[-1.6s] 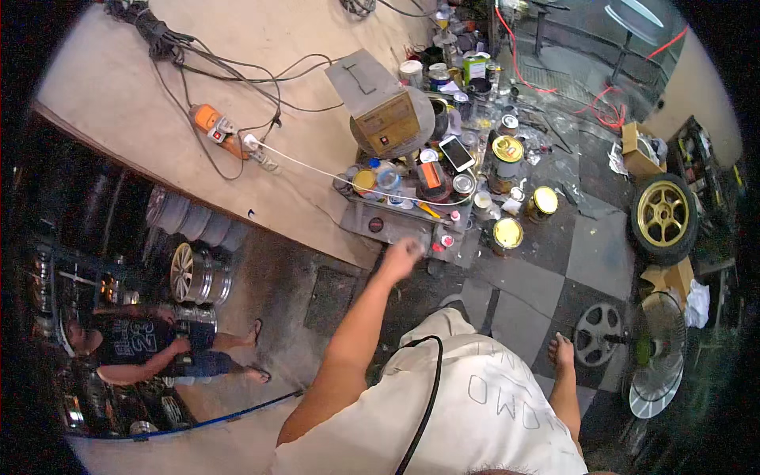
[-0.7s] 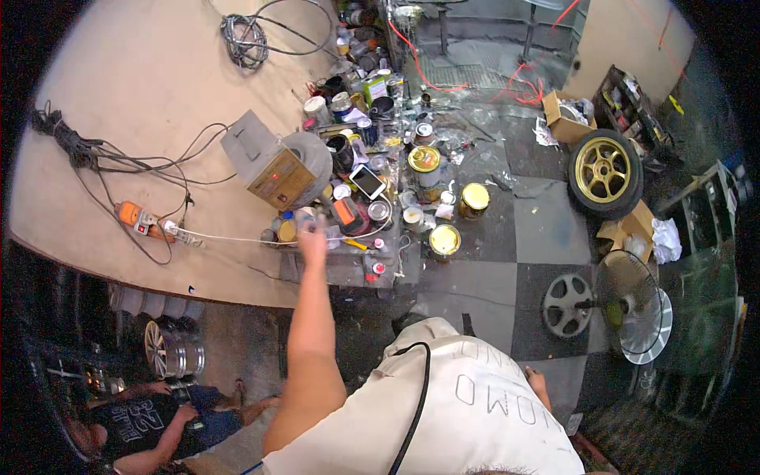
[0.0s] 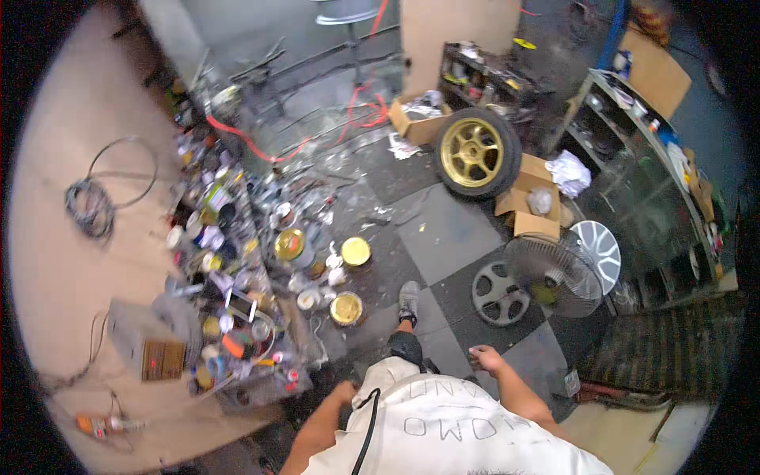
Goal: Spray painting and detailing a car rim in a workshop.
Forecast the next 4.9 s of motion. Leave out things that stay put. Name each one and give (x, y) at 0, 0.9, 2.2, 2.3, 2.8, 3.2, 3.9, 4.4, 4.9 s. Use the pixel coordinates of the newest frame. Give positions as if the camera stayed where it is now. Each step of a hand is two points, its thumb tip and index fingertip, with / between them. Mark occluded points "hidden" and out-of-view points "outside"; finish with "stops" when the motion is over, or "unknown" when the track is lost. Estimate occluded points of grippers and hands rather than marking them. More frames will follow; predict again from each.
metal spray gun with paint cup: hidden (205, 86) (205, 86) (204, 87) (210, 87) (248, 69) (269, 59) (280, 52) (315, 34)
red air hose: (362, 113) (362, 113) (362, 113) (362, 113) (317, 61) (323, 59) (318, 61) (314, 63) (329, 59)
left hand: (364, 394)/(357, 390) (370, 243)/(365, 248) (238, 116)/(232, 120) (218, 110)/(208, 116) (218, 100)/(210, 113) (267, 81)/(264, 90) (295, 64)/(281, 77) (297, 61)/(295, 65) (326, 54)/(331, 57)
right hand: (471, 349)/(472, 350) (486, 246)/(486, 241) (423, 94)/(425, 97) (434, 99)/(437, 103) (388, 95)/(391, 99) (292, 74)/(291, 78) (267, 63)/(267, 64) (276, 53)/(278, 56) (308, 33)/(307, 33)

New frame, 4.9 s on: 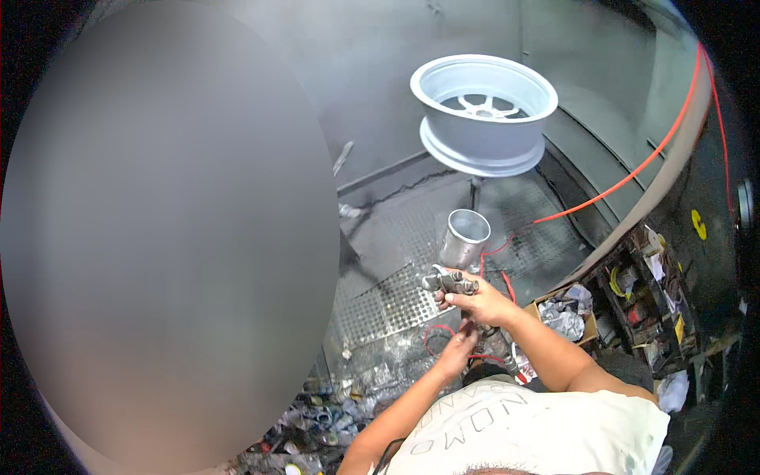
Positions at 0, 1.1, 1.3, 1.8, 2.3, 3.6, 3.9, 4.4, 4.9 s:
metal spray gun with paint cup: (454, 271) (494, 117) (522, 74) (526, 163) (485, 190) (491, 165) stops
red air hose: (481, 350) (485, 159) (470, 136) (480, 203) (486, 184) (467, 190) stops
left hand: (475, 337)/(481, 330) (455, 151)/(462, 152) (469, 185)/(482, 191) (422, 261)/(420, 270) (430, 141)/(434, 129) (394, 88)/(408, 77) (425, 128)/(436, 112) (412, 88)/(422, 80) (434, 113)/(442, 101)
right hand: (444, 297)/(435, 273) (497, 147)/(496, 134) (514, 97)/(528, 88) (519, 199)/(536, 195) (467, 205)/(479, 194) (478, 203)/(494, 198) (482, 197)/(499, 196) (488, 194)/(506, 194) (490, 199)/(507, 198)

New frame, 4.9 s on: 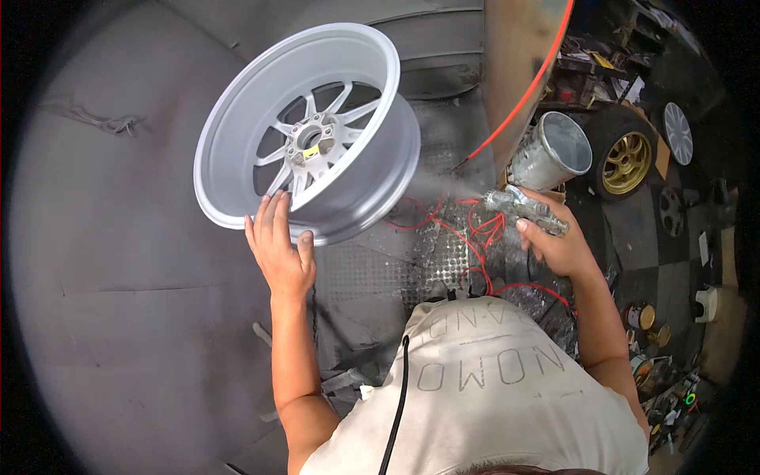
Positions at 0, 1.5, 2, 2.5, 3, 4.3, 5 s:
metal spray gun with paint cup: (525, 198) (511, 222) (510, 203) (514, 198) (514, 170) (189, 278) (140, 181)
silver ten-spoke car rim: (310, 137) (290, 173) (287, 163) (288, 186) (288, 186) (272, 209) (283, 198)
red air hose: (481, 243) (467, 263) (463, 264) (465, 276) (472, 297) (248, 357) (278, 325)
left hand: (310, 226)/(285, 193) (293, 279)/(267, 241) (235, 282)/(221, 277) (426, 330)/(438, 332) (433, 349)/(429, 346) (249, 277)/(266, 254) (272, 272)/(280, 262)
right hand: (521, 224)/(514, 192) (505, 258)/(498, 220) (504, 235)/(497, 199) (511, 230)/(504, 192) (506, 204)/(502, 165) (204, 310)/(201, 273) (152, 197)/(161, 191)

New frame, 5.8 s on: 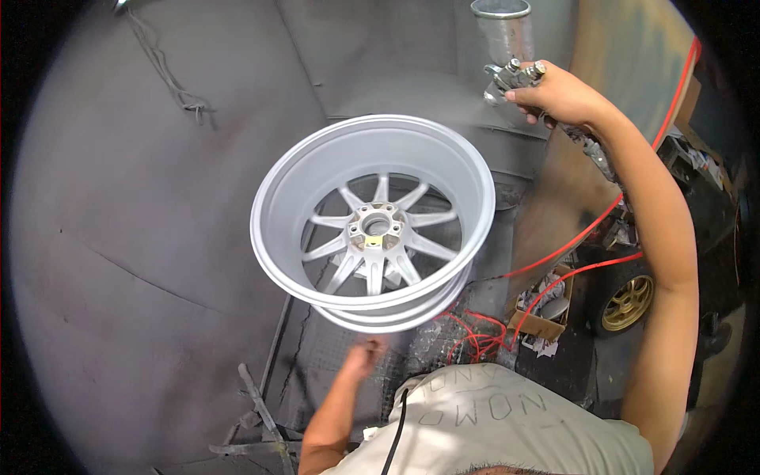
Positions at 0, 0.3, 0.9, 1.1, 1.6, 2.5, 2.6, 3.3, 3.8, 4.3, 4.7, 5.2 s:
metal spray gun with paint cup: (511, 71) (531, 98) (410, 215) (373, 153) (443, 152) (433, 175) (434, 177) (405, 174) (426, 148) (356, 187) (426, 163) (415, 259)
silver ten-spoke car rim: (375, 223) (362, 218) (361, 226) (368, 221) (364, 217) (360, 206) (361, 206) (369, 212) (353, 217) (358, 227) (358, 235) (364, 235)
red air hose: (484, 337) (478, 322) (406, 291) (405, 273) (429, 294) (410, 243) (411, 244) (400, 268) (397, 304) (370, 324) (393, 327) (395, 347)
left hand: (374, 348)/(381, 331) (317, 324)/(321, 308) (343, 333)/(348, 322) (384, 332)/(386, 320) (331, 319)/(335, 310) (324, 298)/(335, 299) (328, 300)/(337, 300) (372, 323)/(378, 316) (311, 312)/(313, 301) (360, 347)/(365, 335) (370, 354)/(374, 339) (356, 341)/(363, 333)
right hand: (511, 97)/(521, 102) (537, 125)/(537, 124) (427, 244)/(400, 222) (373, 179)/(365, 171) (439, 174)/(440, 172) (442, 201)/(426, 182) (445, 201)/(427, 181) (408, 202)/(396, 183) (424, 172)/(422, 158) (357, 221)/(353, 200) (424, 197)/(419, 175) (417, 301)/(409, 274)

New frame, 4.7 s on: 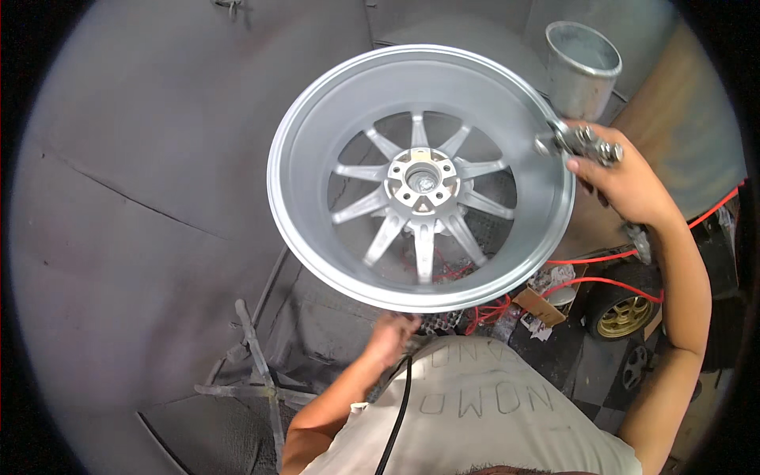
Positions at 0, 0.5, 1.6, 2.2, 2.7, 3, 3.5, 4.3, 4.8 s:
metal spray gun with paint cup: (578, 128) (558, 241) (560, 231) (564, 218) (532, 271) (538, 207) (497, 235) (436, 174) (357, 202)
silver ten-spoke car rim: (422, 179) (434, 181) (423, 190) (410, 197) (401, 200) (396, 199) (382, 194) (358, 184) (343, 174)
red air hose: (489, 313) (506, 346) (528, 383) (516, 387) (505, 388) (499, 376) (479, 387) (414, 371) (334, 366)
left hand: (408, 322)/(413, 304) (395, 305)/(401, 295) (385, 331)/(385, 315) (385, 335)/(388, 322) (370, 330)/(379, 323) (322, 300)/(331, 292) (340, 314)/(348, 309) (282, 288)/(296, 284) (288, 297)/(299, 292)
right hand: (571, 167)/(559, 137) (556, 296)/(537, 256) (542, 271)/(527, 223) (544, 260)/(534, 210) (524, 320)/(508, 259) (517, 255)/(508, 197) (491, 315)/(461, 223) (425, 247)/(414, 180) (345, 295)/(332, 193)

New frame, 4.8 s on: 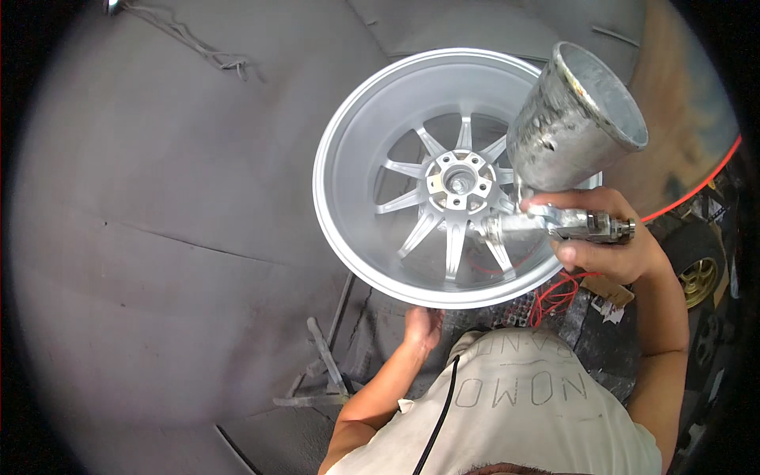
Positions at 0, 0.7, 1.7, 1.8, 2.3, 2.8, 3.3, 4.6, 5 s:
metal spray gun with paint cup: (556, 207) (501, 168) (462, 102) (451, 125) (420, 142) (390, 128) (359, 103) (368, 168) (320, 134)
silver ten-spoke car rim: (458, 179) (437, 171) (410, 166) (407, 165) (390, 166) (377, 167) (372, 167) (370, 175) (375, 172)
red air hose: (553, 297) (503, 282) (453, 277) (448, 276) (418, 275) (391, 267) (361, 263) (363, 263) (325, 244)
left hand: (425, 290)/(432, 285) (372, 270)/(379, 261) (393, 295)/(399, 281) (374, 286)/(379, 273) (358, 277)/(359, 265) (383, 303)/(391, 285) (361, 287)/(363, 270) (357, 280)/(365, 277) (397, 315)/(413, 299)
right hand: (562, 253)/(532, 202) (499, 213)/(482, 168) (451, 139)/(446, 104) (447, 161)/(441, 123) (410, 178)/(409, 146) (386, 166)/(378, 134) (346, 144)/(354, 113) (365, 212)/(363, 174) (311, 179)/(318, 143)

